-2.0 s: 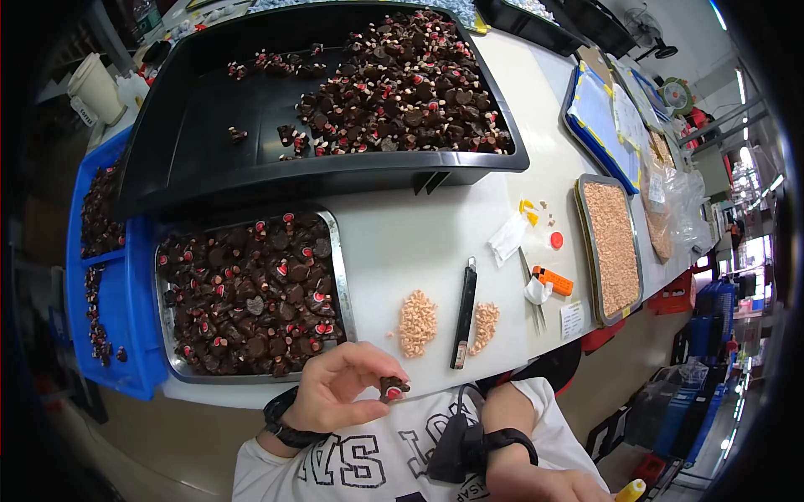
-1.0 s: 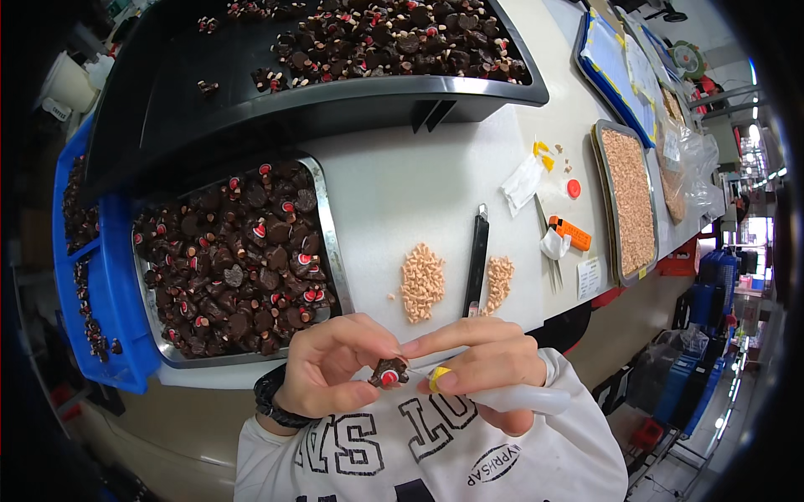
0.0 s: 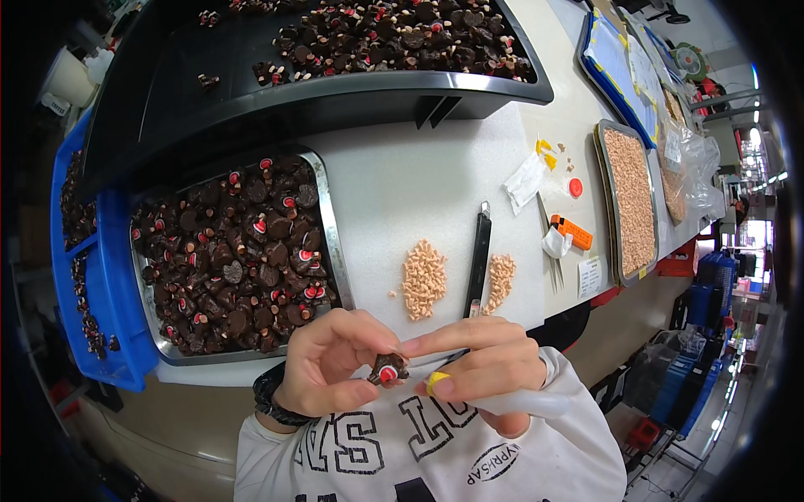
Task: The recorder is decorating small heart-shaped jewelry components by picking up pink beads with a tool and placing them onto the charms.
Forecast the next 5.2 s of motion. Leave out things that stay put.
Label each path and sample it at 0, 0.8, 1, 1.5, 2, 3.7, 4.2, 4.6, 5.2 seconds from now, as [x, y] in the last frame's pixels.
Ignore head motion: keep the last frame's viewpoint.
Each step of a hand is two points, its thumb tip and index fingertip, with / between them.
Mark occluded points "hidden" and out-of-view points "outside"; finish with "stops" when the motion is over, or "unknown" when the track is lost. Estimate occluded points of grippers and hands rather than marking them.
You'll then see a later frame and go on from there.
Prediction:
glue bottle with yellow cap: [498, 398] [485, 353] [461, 338] [525, 381] [525, 367] [523, 324] [500, 370] [494, 376] [510, 329]
brown and red heart charm: [388, 369] [355, 376] [364, 379] [420, 393] [422, 407] [405, 369] [427, 381] [423, 384] [393, 358]
tiny pale pink bead: hidden hidden hidden [455, 356] [433, 357] hidden hidden hidden hidden
tiny pale pink bead: hidden hidden hidden hidden hidden hidden [439, 357] [431, 353] [395, 346]
left hand: [373, 394]/[382, 340] [340, 404]/[341, 346] [349, 406]/[353, 351] [408, 414]/[439, 346] [405, 424]/[441, 352] [404, 392]/[412, 348] [419, 400]/[449, 343] [416, 403]/[441, 349] [397, 384]/[400, 336]
right hand: [521, 426]/[446, 387] [456, 354]/[464, 338] [445, 328]/[447, 324] [467, 384]/[483, 380] [444, 357]/[473, 382] [502, 309]/[522, 306] [451, 364]/[484, 367] [443, 359]/[474, 373] [480, 310]/[507, 312]

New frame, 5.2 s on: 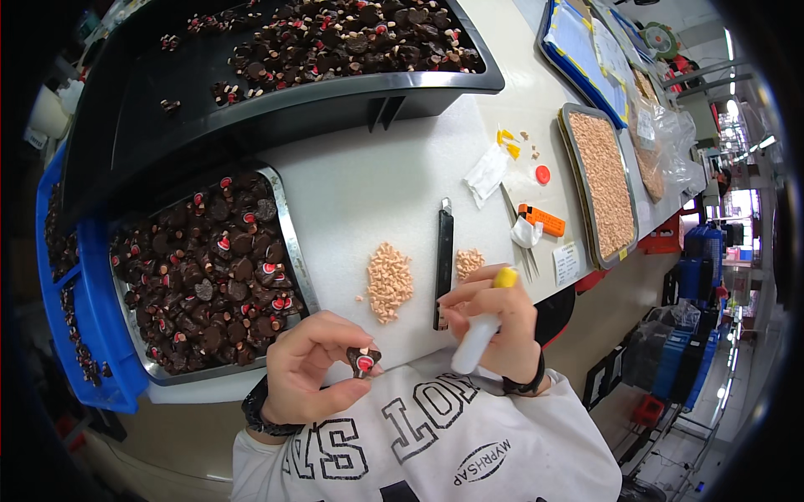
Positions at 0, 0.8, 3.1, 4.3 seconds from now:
glue bottle with yellow cap: [482, 324] [421, 324] [459, 329] [450, 328]
tiny pale pink bead: [364, 350] [348, 353] stops
left hand: [371, 387]/[367, 339] [353, 394]/[344, 339] [358, 395]/[351, 339] [359, 396]/[352, 339]
right hand: [452, 307]/[476, 307] [400, 317]/[408, 313] [432, 314]/[448, 314] [428, 313]/[444, 313]

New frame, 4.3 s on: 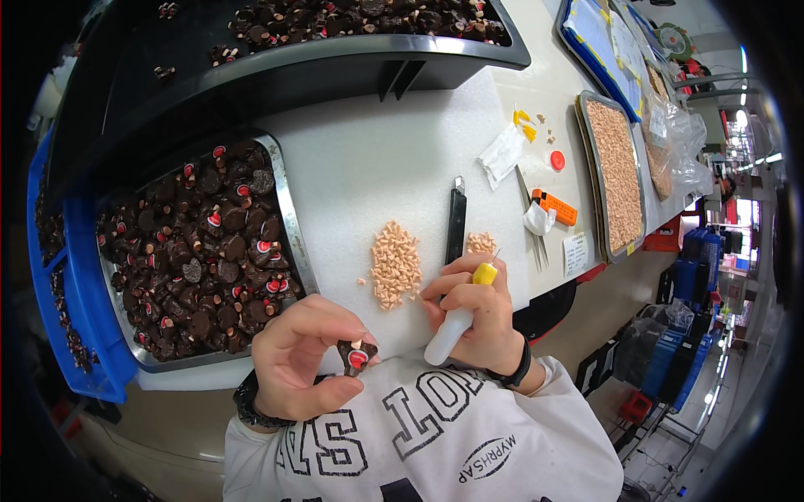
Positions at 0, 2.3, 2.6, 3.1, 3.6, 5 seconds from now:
glue bottle with yellow cap: [457, 318] [450, 324] [435, 326] [459, 339] [465, 358] [488, 382]
brown and red heart charm: [357, 356] [358, 357] [360, 358] [370, 358] [381, 355] [384, 359]
left hand: [360, 392]/[353, 329] [359, 391]/[355, 332] [362, 391]/[355, 332] [380, 381]/[362, 333] [390, 361]/[378, 364] [387, 369]/[387, 337]
right hand: [433, 300]/[452, 301] [424, 315]/[438, 316] [421, 316]/[424, 313] [428, 335]/[432, 334] [398, 360]/[448, 347] [415, 372]/[461, 370]

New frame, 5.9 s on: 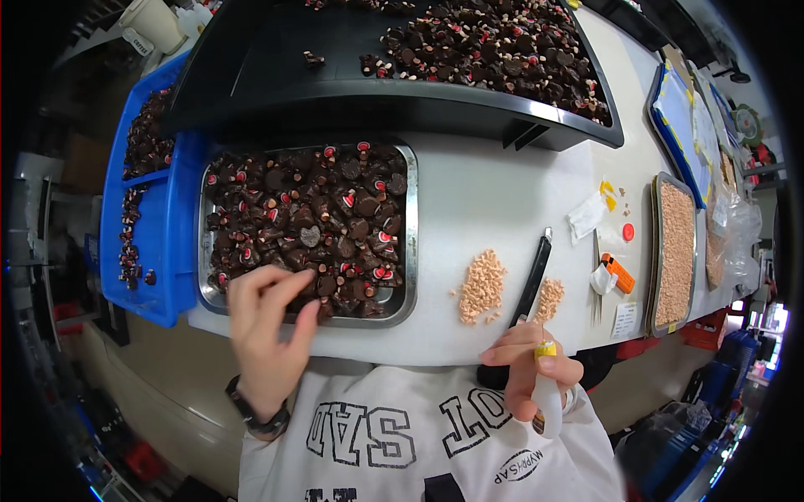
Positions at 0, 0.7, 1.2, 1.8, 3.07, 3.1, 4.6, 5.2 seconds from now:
glue bottle with yellow cap: [548, 389] [530, 387] [543, 382] [544, 386] [541, 386] [541, 386] [523, 373] [520, 372]
brown and red heart charm: hidden [461, 356] [450, 341] [460, 350] [457, 345] [455, 345] [470, 379] [466, 386]
left hand: [305, 305]/[304, 278] [449, 362]/[460, 341] [437, 368]/[450, 329] [449, 370]/[464, 325] [445, 369]/[457, 321] [446, 369]/[457, 320] [460, 399]/[493, 354] [455, 402]/[472, 375]
right hand: [519, 425]/[539, 359] [467, 384]/[526, 356] [538, 441]/[527, 352] [569, 431]/[507, 361] [563, 415]/[502, 364] [563, 414]/[502, 364] [472, 362]/[506, 369] [473, 372]/[498, 366]

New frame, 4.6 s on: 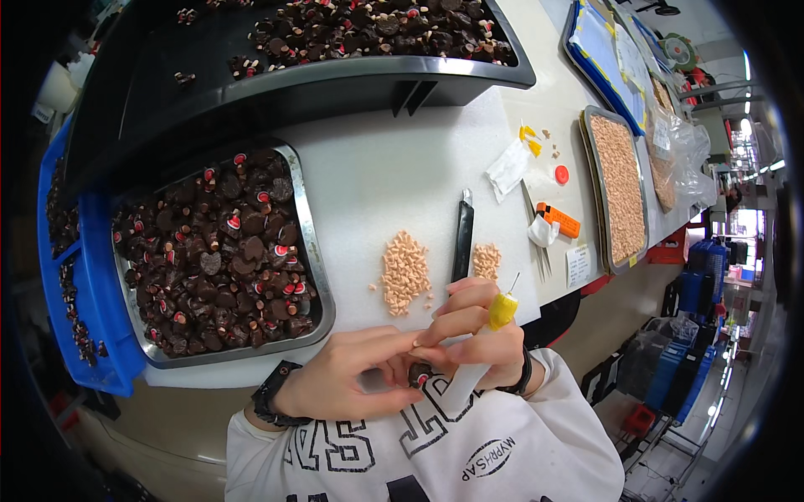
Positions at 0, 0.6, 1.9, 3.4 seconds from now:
glue bottle with yellow cap: [475, 358] [470, 359] [471, 375] [485, 388]
brown and red heart charm: [420, 375] [419, 382] [406, 351] [402, 368]
left hand: [416, 397]/[436, 344] [412, 401]/[421, 370] [412, 363]/[405, 337] [405, 379]/[400, 366]
right hand: [417, 358]/[453, 359] [419, 369]/[443, 359] [424, 354]/[449, 370] [418, 391]/[462, 396]

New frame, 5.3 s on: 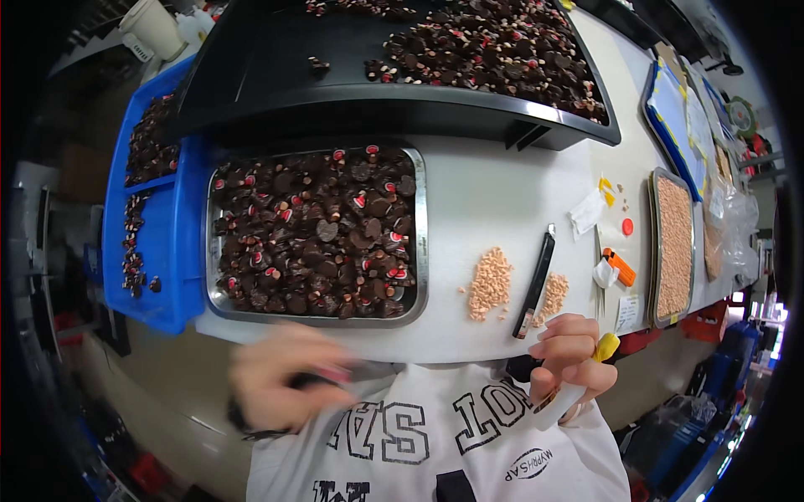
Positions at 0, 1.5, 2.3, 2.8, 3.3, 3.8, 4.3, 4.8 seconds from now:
glue bottle with yellow cap: [573, 387] [550, 382] [558, 377] [558, 378] [551, 388] [542, 381] stops
brown and red heart charm: hidden hidden [305, 327] [330, 319] [458, 323] [460, 350] stops
left hand: [350, 381]/[333, 344] [334, 274]/[339, 251] [262, 341]/[238, 322] [340, 328]/[336, 303] [446, 347]/[469, 325] [446, 373]/[460, 327] [444, 374]/[461, 329] [441, 374]/[452, 328]
right hand: [514, 374]/[550, 378] [500, 373]/[540, 361] [503, 365]/[539, 363] [504, 370]/[540, 366] [529, 445]/[530, 370] [560, 428]/[505, 359] [556, 416]/[505, 361] [557, 418]/[505, 370]

